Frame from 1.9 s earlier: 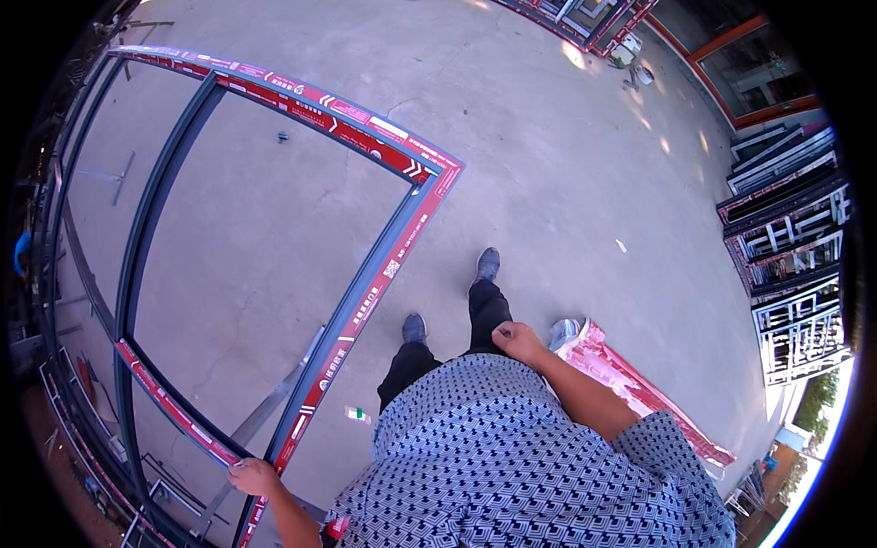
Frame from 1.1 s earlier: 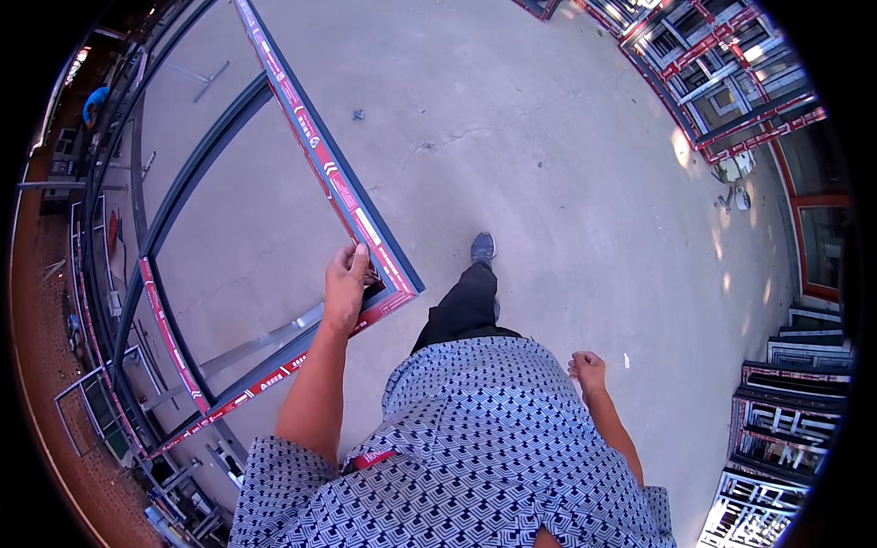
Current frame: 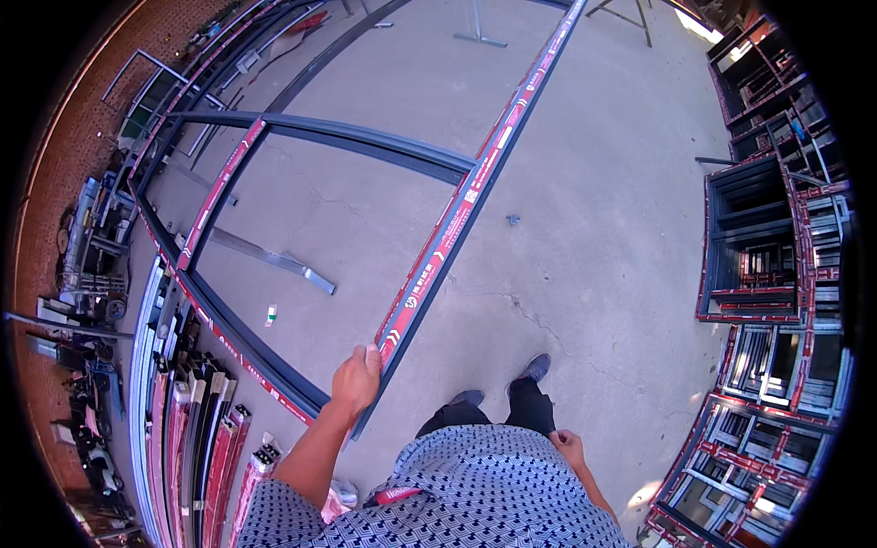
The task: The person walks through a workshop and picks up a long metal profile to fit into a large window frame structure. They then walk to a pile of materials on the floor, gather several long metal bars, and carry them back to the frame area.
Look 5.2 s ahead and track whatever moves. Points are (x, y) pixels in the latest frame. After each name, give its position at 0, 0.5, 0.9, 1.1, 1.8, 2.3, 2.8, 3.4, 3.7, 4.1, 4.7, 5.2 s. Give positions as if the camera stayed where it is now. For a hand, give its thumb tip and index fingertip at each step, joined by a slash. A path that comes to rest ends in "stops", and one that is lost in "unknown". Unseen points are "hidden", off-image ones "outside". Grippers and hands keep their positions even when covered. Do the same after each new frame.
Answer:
left hand: (373, 347)/(366, 361) (412, 273)/(397, 285) (458, 199)/(439, 213) (461, 194)/(447, 215) (457, 181)/(433, 195) (529, 74)/(512, 82) (567, 30)/(553, 34) (562, 25)/(548, 27) (552, 25)/(543, 29) (597, 11)/(587, 3) (673, 29)/(669, 31) (700, 37)/(697, 41)
right hand: (554, 431)/(553, 435) (643, 359)/(640, 362) (622, 335)/(619, 341) (645, 298)/(642, 305) (655, 181)/(654, 189) (687, 188)/(686, 191) (669, 121)/(669, 126) (652, 108)/(652, 114) (662, 92)/(662, 98) (673, 94)/(673, 99) (686, 72)/(684, 76) (714, 87)/(713, 89)

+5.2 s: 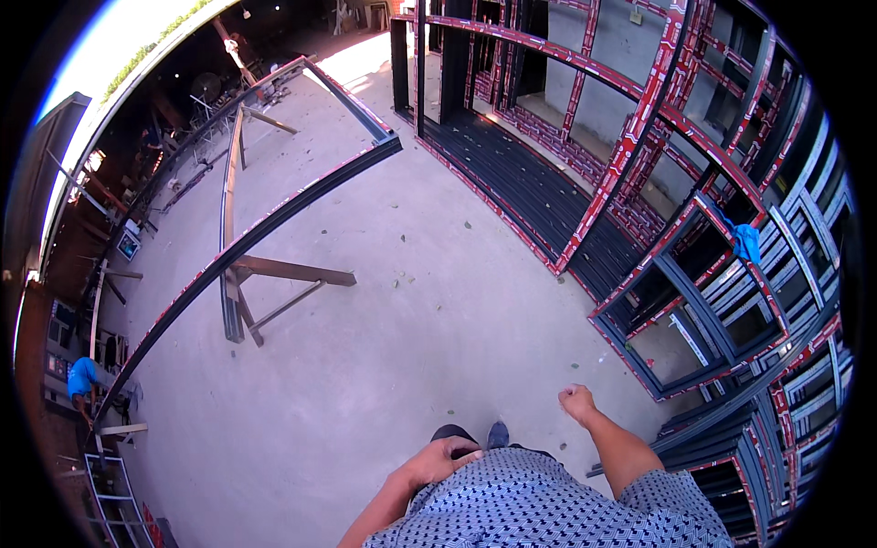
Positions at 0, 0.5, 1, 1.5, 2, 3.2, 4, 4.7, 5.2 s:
left hand: (482, 453)/(481, 453) (497, 274)/(491, 288) (485, 156)/(483, 173) (455, 107)/(459, 120) (411, 84)/(413, 93) (354, 59)/(354, 64) (341, 45)/(341, 51) (325, 40)/(325, 44) (314, 51)/(314, 55)
right hand: (560, 395)/(560, 401) (567, 352)/(567, 357) (545, 232)/(546, 238) (514, 142)/(513, 145) (469, 121)/(471, 124) (398, 81)/(400, 83) (371, 58)/(372, 60) (365, 55)/(366, 56) (341, 49)/(341, 50)

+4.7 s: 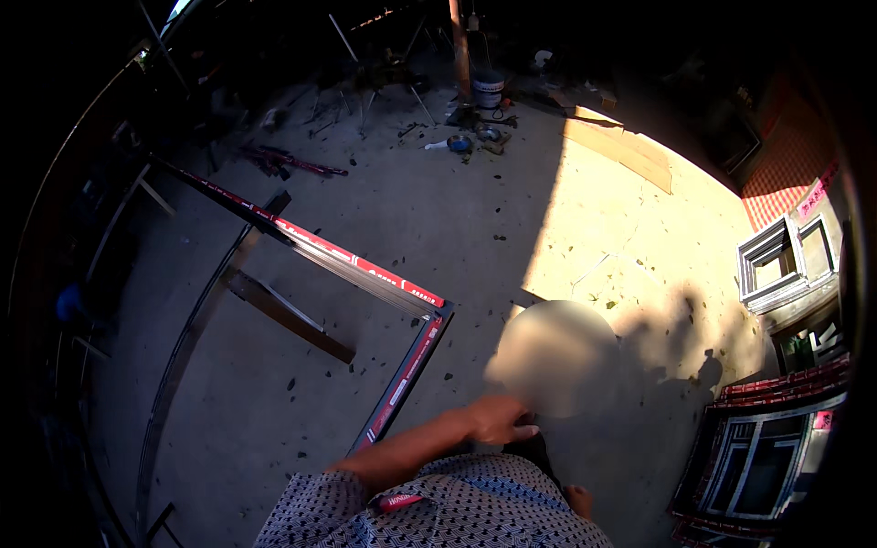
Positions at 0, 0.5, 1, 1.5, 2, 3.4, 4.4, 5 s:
left hand: (534, 430)/(523, 423) (524, 302)/(509, 312) (505, 211)/(493, 218) (446, 153)/(438, 162) (390, 184)/(395, 185) (319, 124)/(321, 126) (252, 120)/(256, 120) (286, 112)/(289, 111)
right hand: (566, 487)/(564, 491) (620, 305)/(620, 309) (586, 264)/(591, 264) (526, 179)/(527, 182) (450, 116)/(451, 117) (350, 81)/(352, 82) (277, 93)/(280, 94) (260, 121)/(262, 121)

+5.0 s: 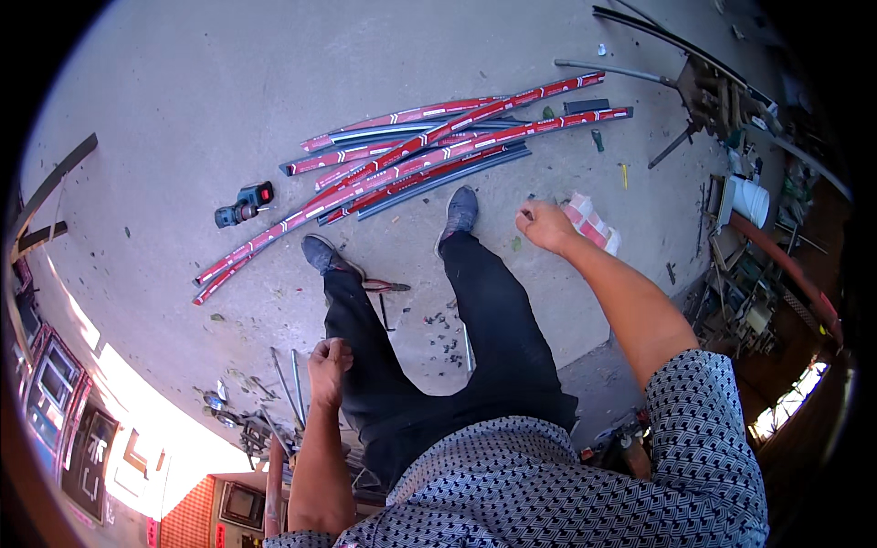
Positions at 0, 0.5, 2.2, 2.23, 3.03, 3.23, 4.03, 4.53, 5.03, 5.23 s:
bundle of long gray metal bars with red film: (411, 158) (407, 167) (389, 197) (389, 198) (403, 206) (403, 208) (405, 236) (382, 263) (360, 276) (356, 278)
left hand: (338, 338)/(344, 344) (397, 222)/(404, 231) (392, 190)/(401, 188) (392, 191)/(401, 189) (392, 195)/(402, 189) (393, 199)/(404, 192) (373, 227)/(386, 212) (344, 260)/(359, 240) (320, 281)/(332, 257) (314, 289)/(326, 263)
right hand: (519, 216)/(519, 216) (426, 115)/(431, 105) (422, 172)/(423, 151) (423, 173)/(424, 153) (427, 185)/(424, 170) (429, 190)/(430, 179) (412, 213)/(408, 207) (390, 240)/(384, 229) (371, 257)/(359, 245) (363, 262)/(353, 250)

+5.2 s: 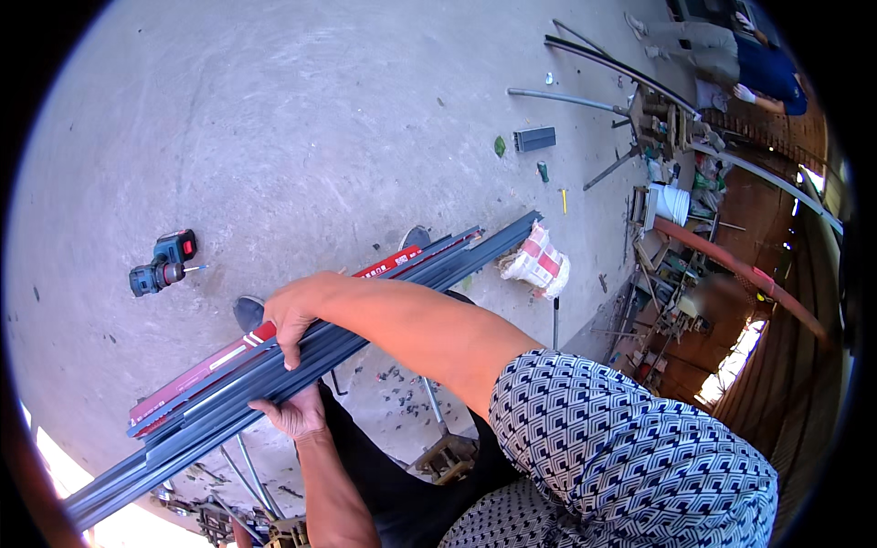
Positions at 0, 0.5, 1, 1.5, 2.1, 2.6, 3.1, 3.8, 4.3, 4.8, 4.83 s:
bundle of long gray metal bars with red film: (288, 356) (295, 390) (368, 465) outside outside hidden hidden hidden hidden hidden hidden
left hand: (250, 404)/(254, 359) (239, 468)/(236, 402) outside/(257, 476) outside unknown
right hand: (300, 368)/(283, 347) (284, 426)/(265, 388) (312, 525)/(283, 480) outside outside unknown

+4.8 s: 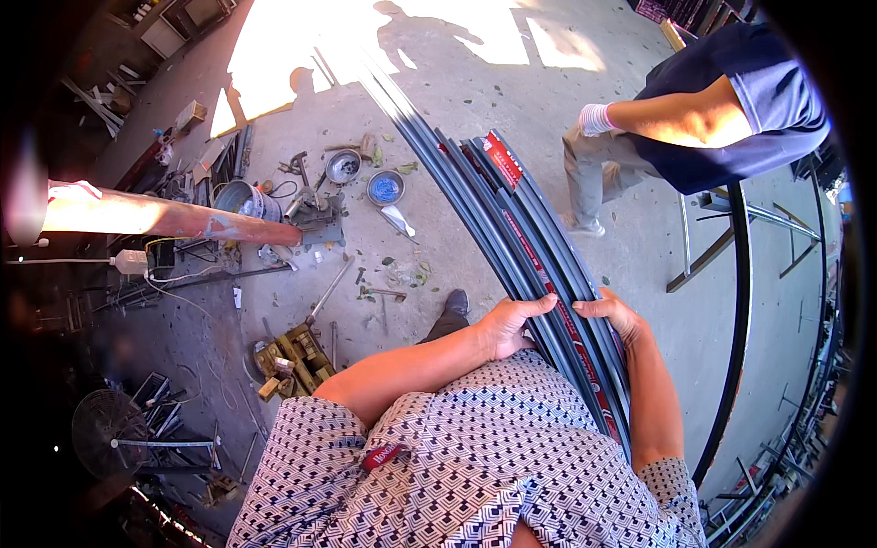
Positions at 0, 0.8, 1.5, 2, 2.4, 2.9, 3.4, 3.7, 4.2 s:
bundle of long gray metal bars with red film: (528, 258) (553, 230) (578, 115) (596, 67) (620, 33) (649, 20) (695, 44) (713, 62) (738, 81)
left hand: (553, 298)/(561, 300) (578, 261)/(577, 269) (610, 144)/(610, 161) (620, 78)/(622, 97) (629, 38)/(634, 55) (652, 23)/(653, 36) (687, 35)/(683, 47) (705, 48)/(698, 60) (733, 67)/(725, 78)
right hand: (578, 312)/(566, 300) (599, 272)/(582, 268) (635, 148)/(618, 160) (635, 92)/(623, 107) (642, 48)/(632, 60) (663, 27)/(657, 42) (689, 40)/(689, 58) (707, 51)/(702, 67) (732, 68)/(727, 81)

